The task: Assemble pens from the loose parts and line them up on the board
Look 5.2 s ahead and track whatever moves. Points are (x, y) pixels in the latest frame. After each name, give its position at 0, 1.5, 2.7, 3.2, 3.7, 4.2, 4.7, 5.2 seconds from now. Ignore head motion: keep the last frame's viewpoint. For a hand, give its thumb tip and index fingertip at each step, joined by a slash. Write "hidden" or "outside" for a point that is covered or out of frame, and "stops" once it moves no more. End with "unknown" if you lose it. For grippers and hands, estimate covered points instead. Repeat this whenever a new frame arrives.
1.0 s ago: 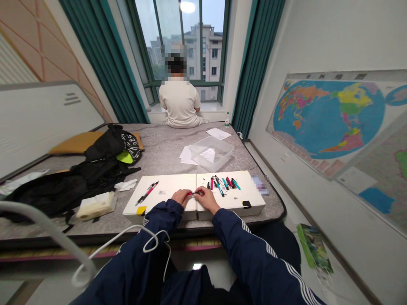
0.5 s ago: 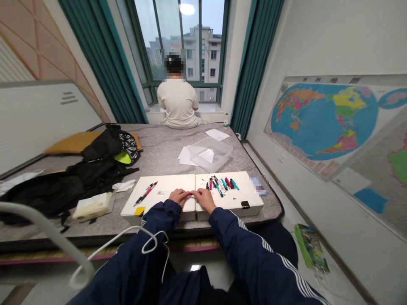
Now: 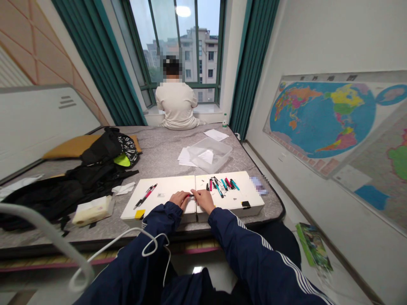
left hand: (188, 197)/(190, 194) (188, 197)/(189, 195) (189, 199)/(188, 198) (190, 199)/(188, 198) (190, 200)/(188, 199) (187, 196)/(184, 188) (182, 190)/(180, 186) (188, 188)/(189, 187)
right hand: (192, 190)/(194, 200) (194, 193)/(195, 197) (192, 198)/(193, 197) (192, 199)/(192, 196) (192, 198)/(192, 196) (195, 192)/(196, 195) (194, 196)/(195, 195) (193, 196)/(195, 195)

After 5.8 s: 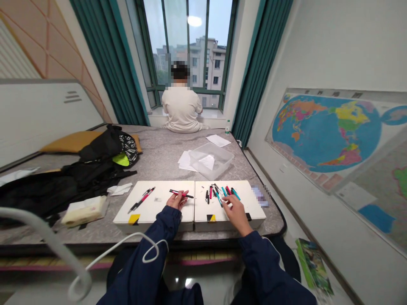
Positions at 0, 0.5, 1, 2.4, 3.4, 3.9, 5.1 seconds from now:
red pen with black grip: (182, 194) (182, 194) (183, 195) (184, 195) (185, 196) (198, 203) (199, 202)
left hand: (181, 191)/(182, 192) (183, 192)/(183, 192) (184, 193)/(184, 193) (184, 193)/(185, 193) (188, 195)/(189, 196) (198, 208)/(199, 205) (199, 207)/(198, 207)
right hand: (224, 202)/(222, 200) (233, 207)/(232, 207) (198, 199)/(196, 197) (196, 200)/(196, 202) (196, 183)/(194, 183) (206, 198)/(206, 194) (206, 199)/(206, 196)

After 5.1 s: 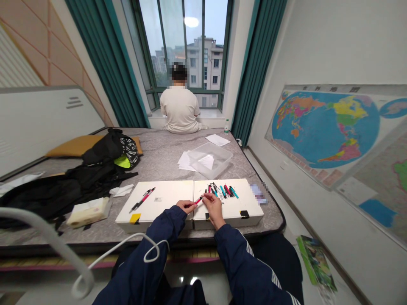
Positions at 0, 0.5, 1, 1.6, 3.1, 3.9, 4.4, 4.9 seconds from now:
red pen with black grip: (198, 201) (191, 204) (190, 201) (189, 203) stops
left hand: (197, 205)/(197, 206) (190, 207)/(191, 207) (187, 203)/(190, 200) stops
right hand: (204, 198)/(204, 195) (199, 199)/(198, 200) (198, 201)/(198, 201) (198, 199)/(197, 206) (197, 200)/(196, 205) (197, 200)/(197, 205) (197, 201)/(197, 204) (196, 203)/(195, 200)

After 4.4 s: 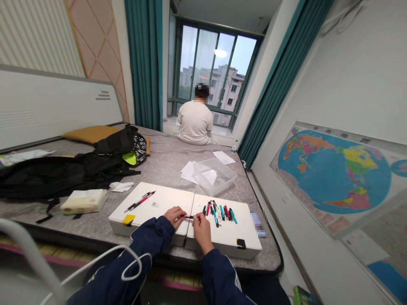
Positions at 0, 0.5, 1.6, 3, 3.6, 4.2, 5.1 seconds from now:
red pen with black grip: (186, 217) (186, 215) (185, 210) (163, 201) (148, 199) (144, 201) (144, 201)
left hand: (183, 217)/(186, 216) (183, 216)/(186, 214) (182, 213)/(186, 209) (162, 206)/(162, 203) (147, 202)/(146, 196) (165, 206)/(166, 198) (186, 212)/(188, 211)
right hand: (196, 217)/(194, 220) (195, 219)/(193, 215) (194, 220)/(191, 222) (193, 221)/(191, 222) (195, 222)/(191, 222) (195, 222)/(191, 222) (213, 210)/(211, 209)

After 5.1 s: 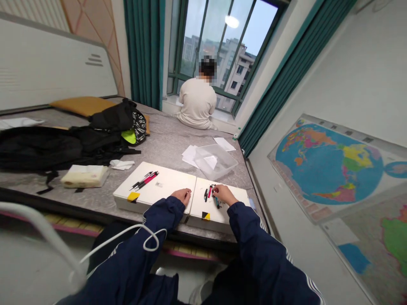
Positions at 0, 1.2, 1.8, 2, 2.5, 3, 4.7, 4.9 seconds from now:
red pen barrel: (210, 191) (208, 187) (188, 193) stops
right hand: (215, 193)/(213, 192) (208, 193)/(209, 185) (205, 182)/(207, 182) (217, 183)/(219, 185) (231, 191)/(230, 191) (224, 183)/(223, 181) (226, 179)/(225, 180) (225, 177)/(225, 179)

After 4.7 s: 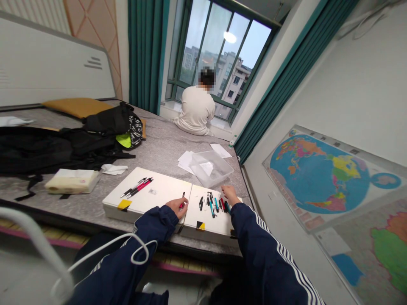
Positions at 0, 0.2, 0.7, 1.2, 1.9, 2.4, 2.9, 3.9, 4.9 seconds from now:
left hand: (187, 204)/(188, 203) (187, 204)/(188, 202) (184, 200)/(189, 200) (185, 202)/(187, 203) (179, 202)/(184, 198) (181, 203)/(185, 200) (182, 204)/(185, 202) (187, 205)/(187, 203) (185, 207)/(187, 204)
right hand: (222, 187)/(221, 188) (221, 185)/(221, 186) (202, 195)/(202, 194) (212, 189)/(210, 185) (217, 189)/(215, 186) (224, 192)/(226, 196) (226, 210)/(229, 207) (216, 209)/(214, 207) (221, 205)/(220, 206)

